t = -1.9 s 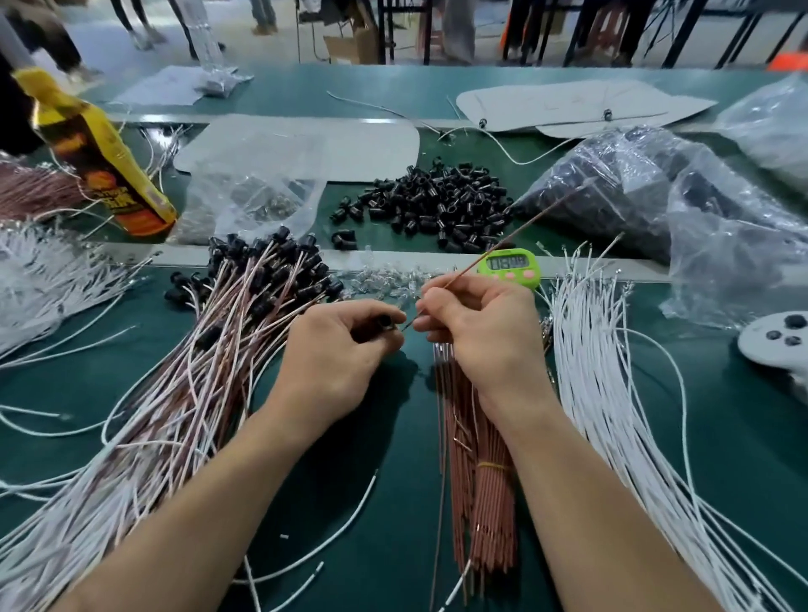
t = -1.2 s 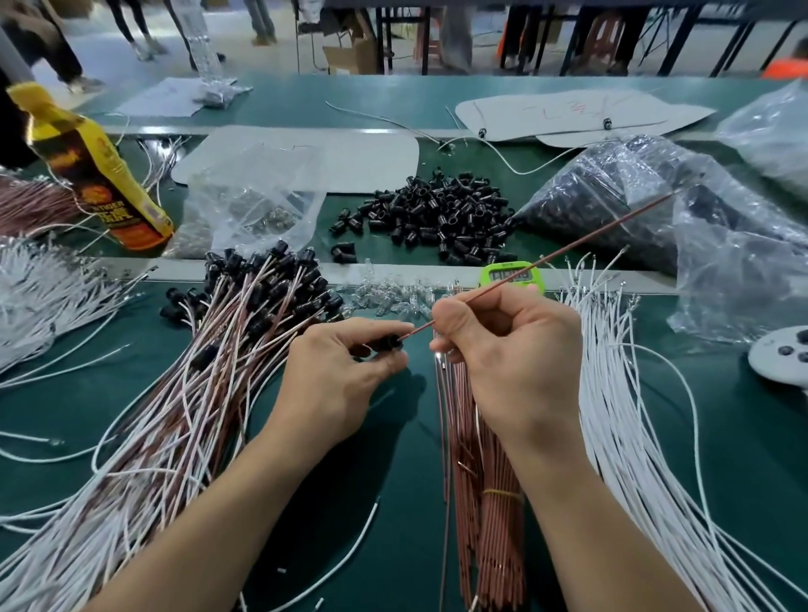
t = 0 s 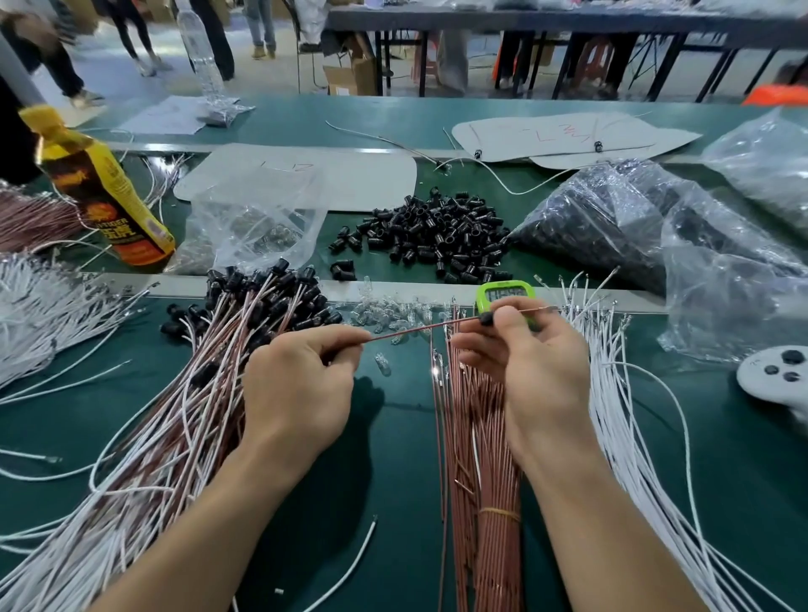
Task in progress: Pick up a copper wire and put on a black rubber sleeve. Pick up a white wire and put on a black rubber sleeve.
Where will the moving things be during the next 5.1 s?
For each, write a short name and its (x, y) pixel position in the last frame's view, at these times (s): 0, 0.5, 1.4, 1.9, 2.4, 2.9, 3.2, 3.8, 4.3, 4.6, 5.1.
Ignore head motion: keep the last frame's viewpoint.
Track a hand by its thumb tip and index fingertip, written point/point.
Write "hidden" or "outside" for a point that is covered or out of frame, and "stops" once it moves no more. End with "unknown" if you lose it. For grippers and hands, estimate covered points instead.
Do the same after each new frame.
copper-brown wire: (423, 327) (380, 370) (369, 374) (367, 374) (368, 372) (271, 415) (264, 436) stops
black rubber sleeve: (489, 318) (420, 361) (413, 365) (413, 365) (413, 369) (403, 355) (384, 340) (396, 346) (393, 343) (414, 364) (405, 346)
white wire: hidden hidden hidden hidden hidden hidden hidden (616, 392) (576, 264) (451, 309) (508, 261)
left hand: (364, 341)/(371, 306) (417, 373)/(422, 342) (400, 372)/(417, 351) (398, 373)/(411, 351) (401, 371)/(420, 346) (415, 371)/(419, 339) (400, 347)/(395, 345) (407, 351)/(401, 349) (405, 348)/(405, 350) (426, 377)/(428, 375) (419, 360)/(422, 348)
right hand: (503, 310)/(492, 309) (426, 330)/(424, 319) (391, 382)/(393, 349) (393, 379)/(395, 348) (395, 379)/(398, 354) (456, 324)/(449, 341) (547, 423)/(615, 426) (588, 372)/(636, 419) (583, 269)/(563, 282) (455, 295)/(463, 278) (478, 268)/(464, 290)

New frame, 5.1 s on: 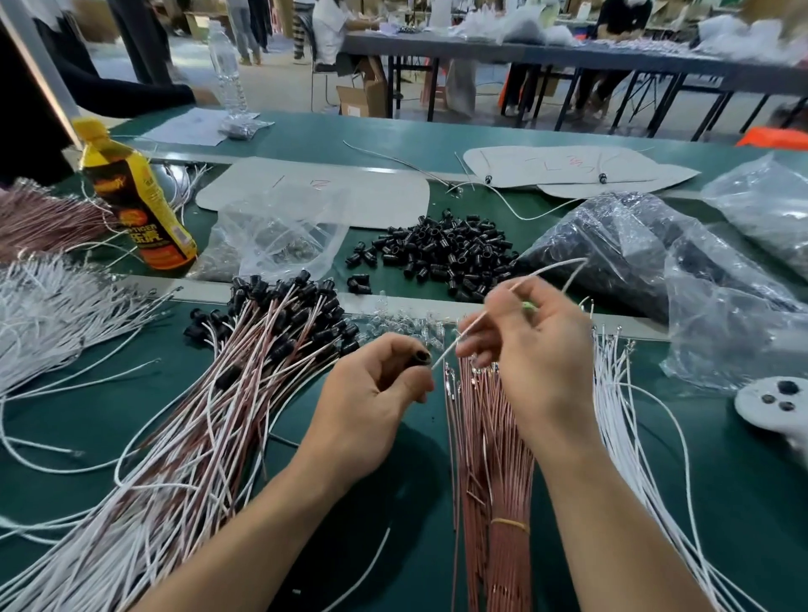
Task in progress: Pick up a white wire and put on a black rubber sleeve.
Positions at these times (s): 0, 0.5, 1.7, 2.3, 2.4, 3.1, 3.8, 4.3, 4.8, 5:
copper-brown wire: (285, 442) (282, 447) (279, 446) (377, 386) (376, 387) (385, 388) (377, 385) (395, 408) (333, 380) (350, 382)
black rubber sleeve: (419, 358) (413, 368) (413, 369) (403, 371) (403, 374) (412, 373) (423, 375) (402, 357) (274, 299) (320, 310)
white wire: (520, 283) (533, 287) (531, 349) (524, 375) (524, 376) (531, 365) (534, 378) (494, 243) (443, 345) (438, 384)
left hand: (431, 372)/(435, 361) (423, 381)/(428, 367) (427, 383)/(426, 359) (412, 384)/(414, 363) (412, 382)/(414, 365) (424, 381)/(422, 351) (419, 377)/(433, 355) (389, 348)/(411, 355) (261, 296)/(280, 291) (304, 304)/(326, 307)
right hand: (492, 288)/(478, 308) (459, 341)/(461, 333) (453, 333)/(460, 344) (430, 360)/(437, 375) (429, 360)/(436, 374) (424, 359)/(425, 378) (431, 369)/(427, 375) (396, 376)/(401, 389) (540, 374)/(554, 392) (534, 375)/(538, 304)

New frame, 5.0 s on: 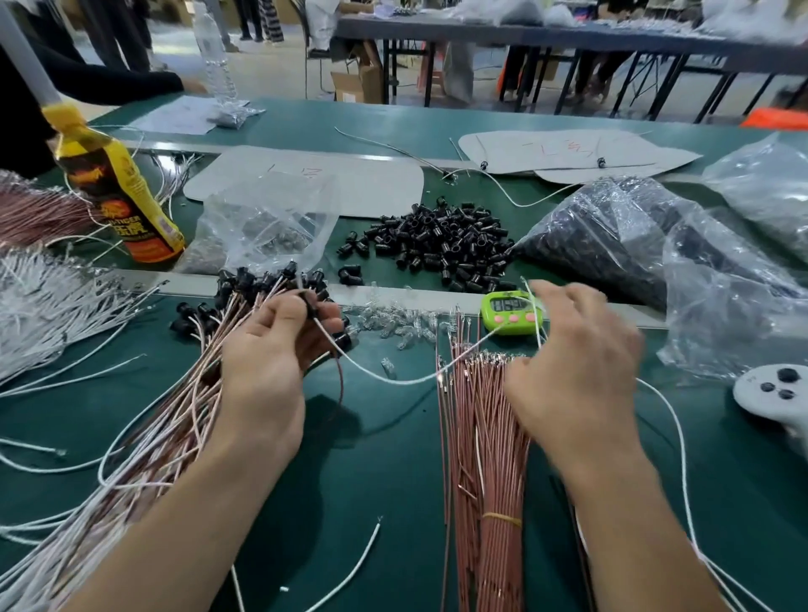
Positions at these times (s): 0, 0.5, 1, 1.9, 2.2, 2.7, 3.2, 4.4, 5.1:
copper-brown wire: (340, 376) (379, 402) hidden hidden (367, 395) (380, 390) (375, 388) hidden hidden
black rubber sleeve: (307, 303) (382, 337) (391, 346) (384, 333) (379, 329) (372, 326) (366, 328) (391, 346) (401, 361)
white wire: (429, 376) (522, 403) (524, 402) (515, 364) (513, 367) (519, 371) (520, 379) (445, 433) (441, 427)
left hand: (291, 297)/(313, 299) (377, 329)/(384, 326) (406, 361)/(403, 331) (402, 345)/(396, 314) (392, 343)/(392, 319) (385, 341)/(391, 321) (384, 343)/(383, 315) (393, 364)/(395, 338) (400, 372)/(408, 349)
right hand: (528, 366)/(532, 293) (385, 359)/(396, 322) (391, 357)/(389, 378) (396, 361)/(399, 387) (407, 374)/(413, 398) (419, 369)/(436, 399) (413, 376)/(434, 407) (428, 330)/(425, 330) (419, 351)/(418, 357)

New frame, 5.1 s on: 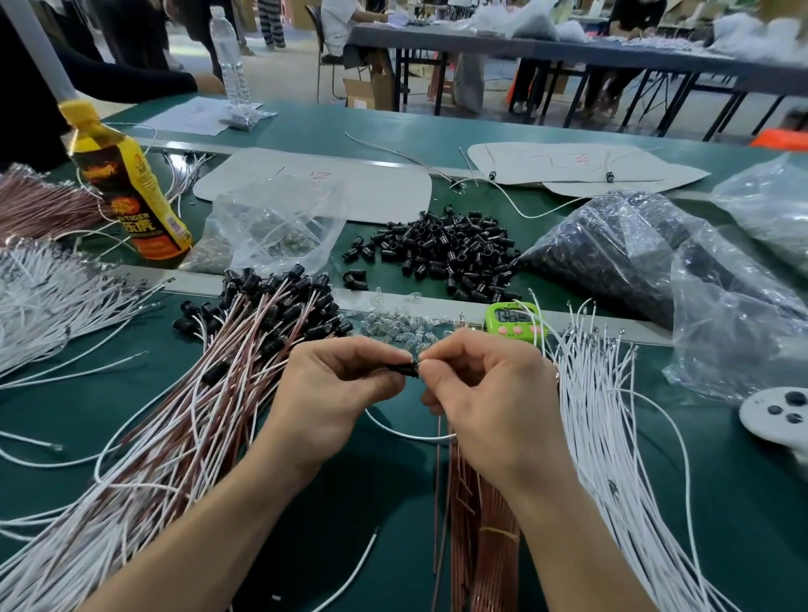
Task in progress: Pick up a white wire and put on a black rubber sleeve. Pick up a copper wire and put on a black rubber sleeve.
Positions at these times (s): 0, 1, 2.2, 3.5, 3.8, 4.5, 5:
copper-brown wire: hidden hidden (305, 371) (205, 399) hidden hidden hidden
black rubber sleeve: (404, 368) (404, 376) (280, 230) (222, 316) hidden hidden hidden
white wire: (442, 438) (441, 453) (375, 383) (223, 464) hidden hidden hidden
left hand: (402, 380)/(411, 357) (413, 391)/(413, 364) (285, 236)/(291, 231) (218, 315)/(226, 300) (225, 303)/(212, 274) (419, 400)/(426, 403) (470, 390)/(477, 404)
right hand: (422, 359)/(421, 366) (416, 370)/(416, 372) (328, 358)/(349, 279) (199, 408)/(160, 419) (408, 372)/(440, 384) (456, 417)/(469, 408) (471, 350)/(465, 364)

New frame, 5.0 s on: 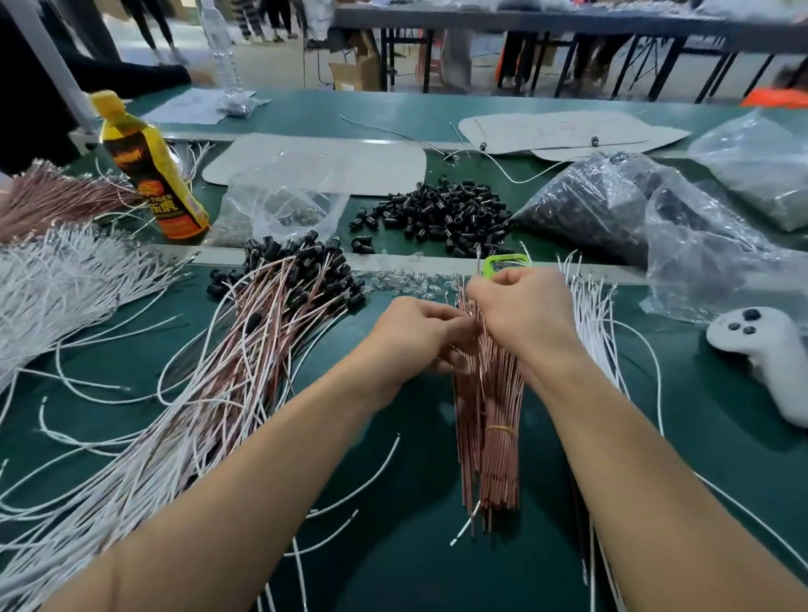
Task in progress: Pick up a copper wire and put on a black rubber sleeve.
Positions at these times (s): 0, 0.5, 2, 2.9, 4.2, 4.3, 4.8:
copper-brown wire: (477, 297) (459, 268) (456, 271) (485, 262) (504, 276) (494, 275) (480, 276)
black rubber sleeve: hidden hidden hidden (397, 301) (409, 299) (406, 297) (412, 312)
left hand: (472, 322)/(478, 332) (410, 290)/(422, 295) (398, 221)/(410, 203) (395, 309)/(402, 295) (409, 314)/(412, 292) (409, 309)/(412, 290) (404, 328)/(423, 296)
right hand: (471, 289)/(466, 299) (469, 246)/(469, 258) (442, 278)/(441, 285) (454, 274)/(462, 269) (450, 278)/(460, 279) (443, 283)/(455, 283) (417, 301)/(425, 300)

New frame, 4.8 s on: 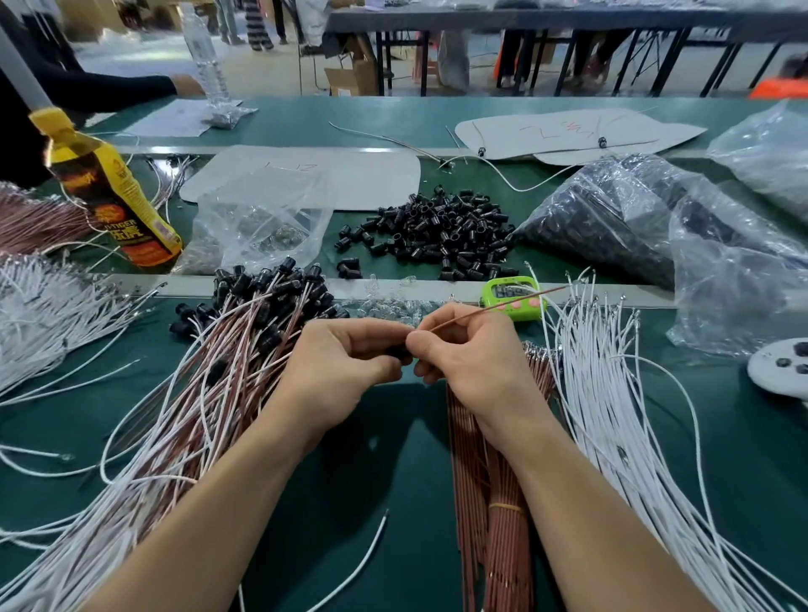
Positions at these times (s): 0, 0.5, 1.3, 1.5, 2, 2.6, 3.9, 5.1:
copper-brown wire: (480, 310) (463, 308) (427, 320) (446, 330) (434, 323) (429, 311) (421, 317) (417, 334)
black rubber sleeve: (401, 353) (400, 351) (441, 318) (413, 353) (385, 351) (371, 340) (389, 348) (402, 351)
left hand: (393, 371)/(413, 335) (398, 363)/(404, 341) (364, 330)/(366, 323) (415, 359)/(418, 325) (398, 365)/(401, 342) (377, 357)/(397, 303) (392, 361)/(406, 336) (404, 365)/(419, 326)
right hand: (407, 340)/(415, 341) (401, 349)/(405, 344) (522, 281)/(501, 287) (487, 293)/(471, 303) (480, 291)/(482, 293) (463, 290)/(461, 304) (456, 306)/(452, 308) (426, 337)/(418, 328)

